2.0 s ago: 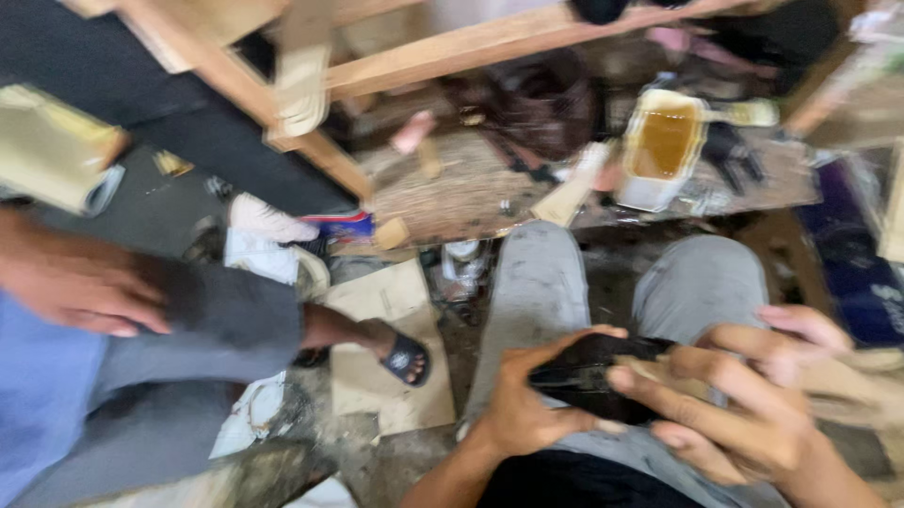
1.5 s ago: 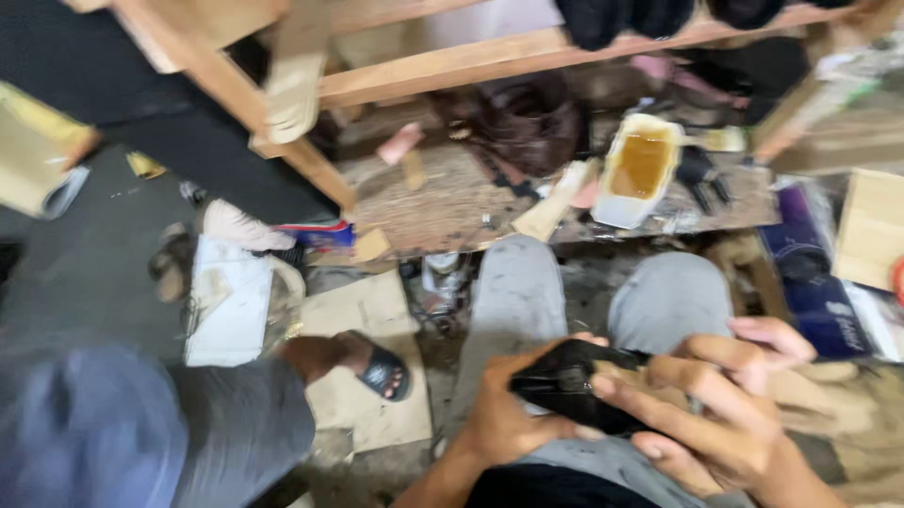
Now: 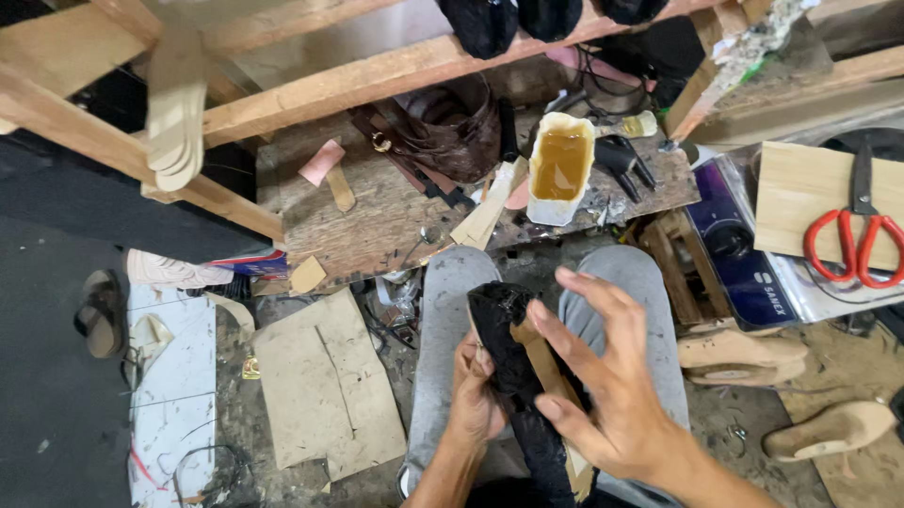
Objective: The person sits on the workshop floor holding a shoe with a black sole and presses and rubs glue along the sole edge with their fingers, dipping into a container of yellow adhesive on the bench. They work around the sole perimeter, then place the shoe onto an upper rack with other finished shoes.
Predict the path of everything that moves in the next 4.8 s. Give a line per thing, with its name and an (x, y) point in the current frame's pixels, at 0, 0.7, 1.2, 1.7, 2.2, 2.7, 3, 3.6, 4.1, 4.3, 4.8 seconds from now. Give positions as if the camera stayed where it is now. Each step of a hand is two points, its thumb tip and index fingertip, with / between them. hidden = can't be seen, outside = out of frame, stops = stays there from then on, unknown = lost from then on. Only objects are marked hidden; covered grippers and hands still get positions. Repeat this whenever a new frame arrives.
black shoe on a wooden last: (534, 395) (514, 395) (515, 406) stops
left hand: (483, 358)/(507, 315) (474, 362)/(491, 319) (474, 364)/(495, 324) (477, 354)/(495, 325) (480, 347)/(505, 327) (483, 350)/(504, 331) (478, 344)/(508, 334) (485, 352)/(509, 342) (484, 354)/(503, 339) stops
right hand: (537, 398)/(534, 314) (536, 387)/(521, 312) (530, 391)/(510, 325) (533, 382)/(519, 325) (536, 376)/(519, 322) (539, 367)/(523, 318) (539, 379)/(522, 334) (553, 385)/(527, 345) stops

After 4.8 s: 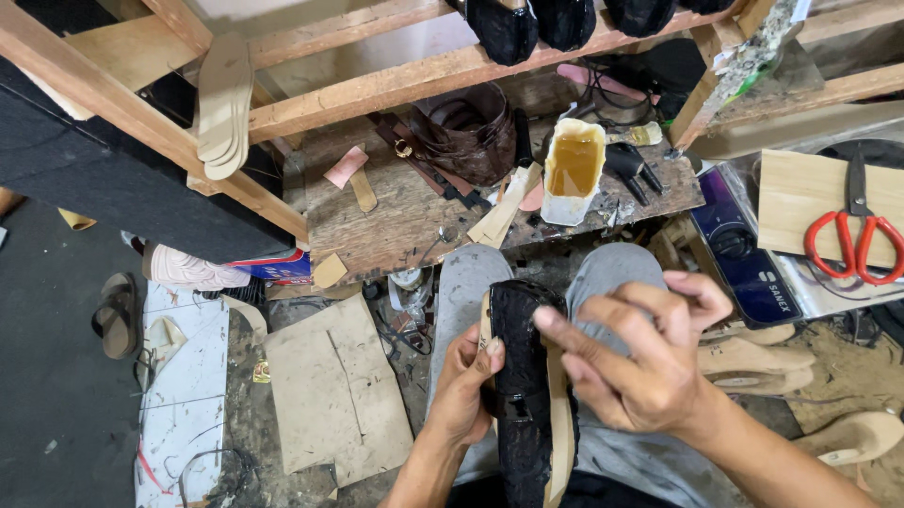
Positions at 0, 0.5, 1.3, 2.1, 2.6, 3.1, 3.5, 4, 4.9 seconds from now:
black shoe on a wooden last: (530, 395) (527, 395) (509, 397) (502, 383) (496, 374) (506, 378) (509, 386) stops
left hand: (501, 345)/(515, 323) (494, 349)/(517, 320) (464, 360)/(515, 335) (448, 330)/(515, 323) (452, 339)/(483, 321) (463, 349)/(486, 308) (471, 360)/(489, 315) (474, 364)/(491, 315) (465, 359)/(496, 313)
right hand: (569, 355)/(551, 316) (565, 358)/(550, 318) (588, 379)/(565, 342) (665, 294)/(623, 266) (535, 193)/(560, 177) (567, 370)/(540, 298) (577, 371)/(547, 307) (571, 363)/(544, 305) (570, 374)/(548, 320)

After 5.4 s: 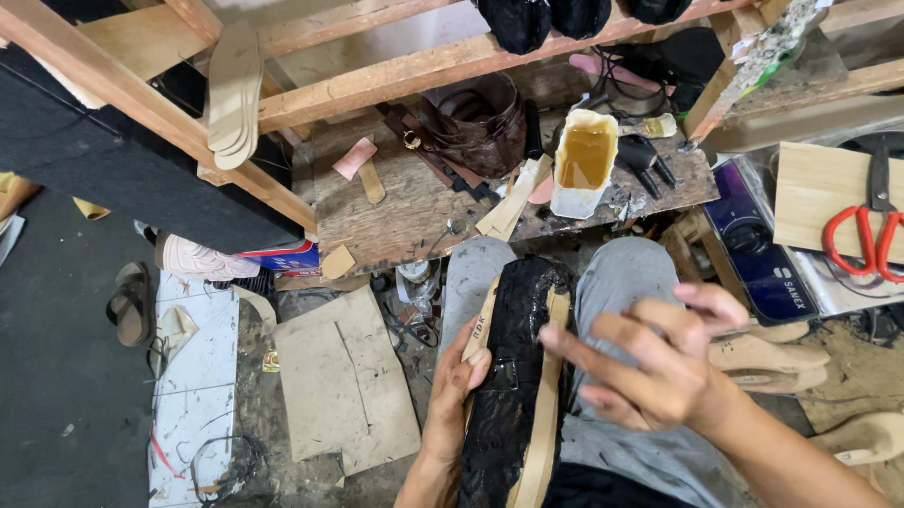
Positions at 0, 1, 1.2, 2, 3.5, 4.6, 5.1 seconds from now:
black shoe on a wooden last: (516, 381) (510, 380) (509, 382) (493, 371) (513, 375) stops
left hand: (473, 354)/(487, 317) (472, 349)/(493, 311) (468, 351)/(482, 315) (449, 337)/(513, 321) (473, 359)/(481, 296) (473, 347)/(492, 297) (475, 351)/(491, 296)
right hand: (576, 391)/(554, 334) (556, 374)/(542, 335) (555, 363)/(539, 328) (553, 171)/(564, 132) (558, 384)/(539, 332) (565, 389)/(540, 344) (562, 401)/(537, 360)

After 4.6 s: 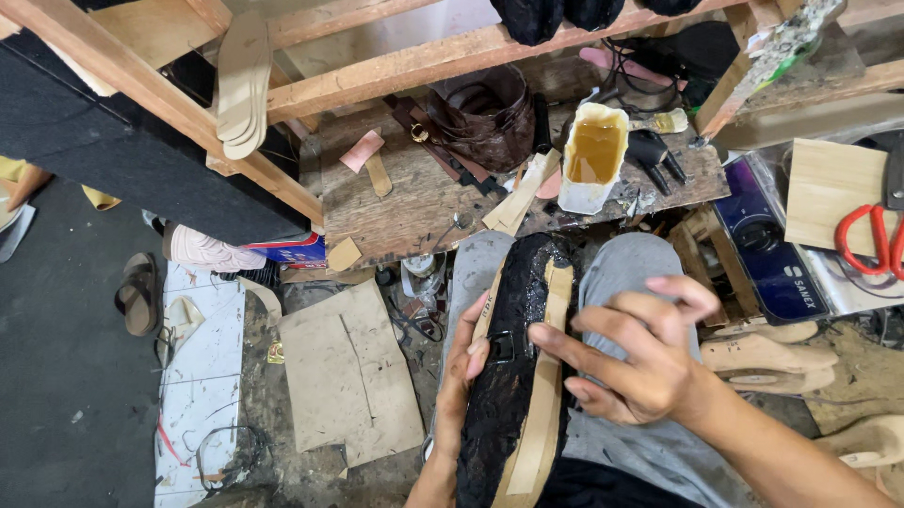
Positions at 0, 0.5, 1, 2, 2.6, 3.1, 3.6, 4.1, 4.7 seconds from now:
black shoe on a wooden last: (518, 373) (519, 373) (516, 372) (518, 373) (517, 376) (495, 359) (502, 354) (515, 349) (520, 363)
left hand: (477, 340)/(497, 291) (479, 344)/(496, 290) (474, 338)/(490, 287) (477, 347)/(497, 294) (479, 350)/(493, 298) (448, 326)/(519, 311) (455, 333)/(480, 293) (472, 338)/(480, 278) (473, 353)/(485, 286)
right hand: (569, 384)/(545, 338) (566, 396)/(542, 354) (564, 411)/(539, 369) (560, 395)/(542, 354) (567, 376)/(548, 334) (598, 174)/(596, 151) (569, 181)/(597, 184) (575, 383)/(539, 319) (570, 395)/(545, 339)

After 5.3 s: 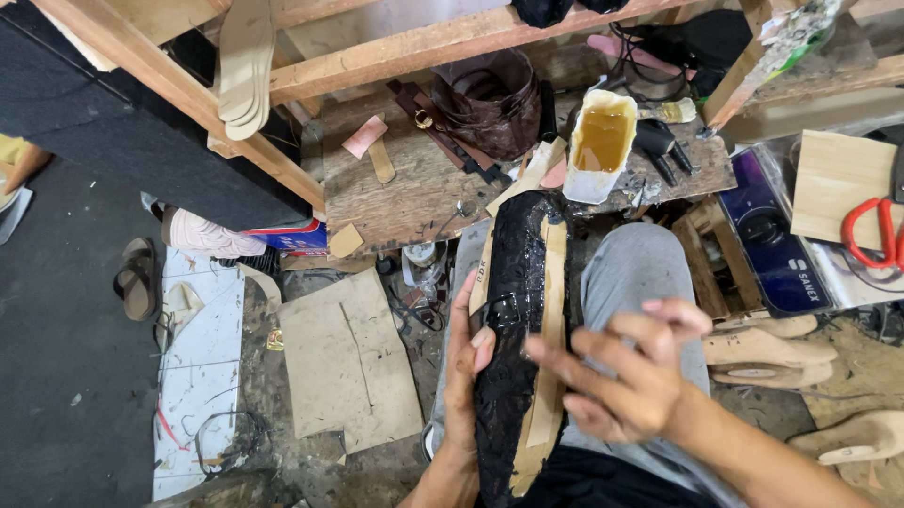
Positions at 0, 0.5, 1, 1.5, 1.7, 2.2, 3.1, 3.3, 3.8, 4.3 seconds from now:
black shoe on a wooden last: (521, 346) (521, 342) (519, 341) (515, 340) (513, 340) (516, 345) (521, 346) (522, 346) (503, 317) (495, 309)
left hand: (477, 336)/(481, 271) (475, 329)/(478, 268) (478, 328)/(476, 265) (474, 334)/(465, 266) (476, 336)/(466, 267) (472, 335)/(470, 270) (469, 328)/(491, 272) (473, 324)/(494, 271) (471, 312)/(468, 270) (447, 314)/(492, 275)
right hand: (569, 402)/(543, 345) (572, 412)/(541, 359) (565, 424)/(536, 373) (558, 419)/(534, 376) (561, 411)/(535, 365) (562, 380)/(538, 338) (568, 348)/(545, 305) (568, 339)/(544, 298) (614, 167)/(640, 104) (576, 159)/(607, 153)

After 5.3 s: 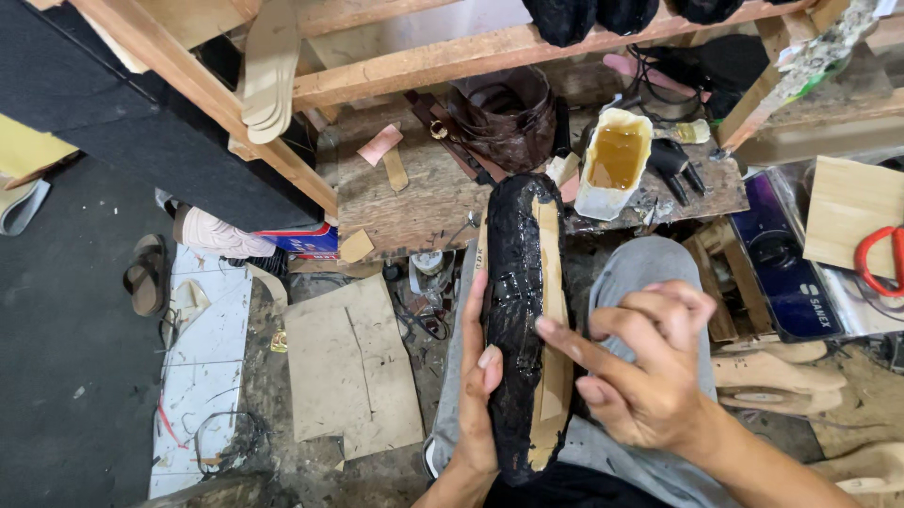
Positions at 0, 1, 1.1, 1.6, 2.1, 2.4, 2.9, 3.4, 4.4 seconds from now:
left hand: (492, 357)/(487, 268) (489, 347)/(491, 267) (490, 347)/(491, 267) (486, 340)/(493, 268) (493, 339)/(501, 270) (492, 339)/(502, 270) (491, 339)/(497, 270) (492, 343)/(493, 270) (484, 353)/(486, 277)
right hand: (572, 376)/(549, 316) (571, 415)/(545, 354) (571, 420)/(543, 358) (573, 436)/(539, 374) (568, 443)/(537, 386) (568, 452)/(538, 398) (561, 452)/(537, 402) (561, 436)/(539, 388) (570, 419)/(549, 374)

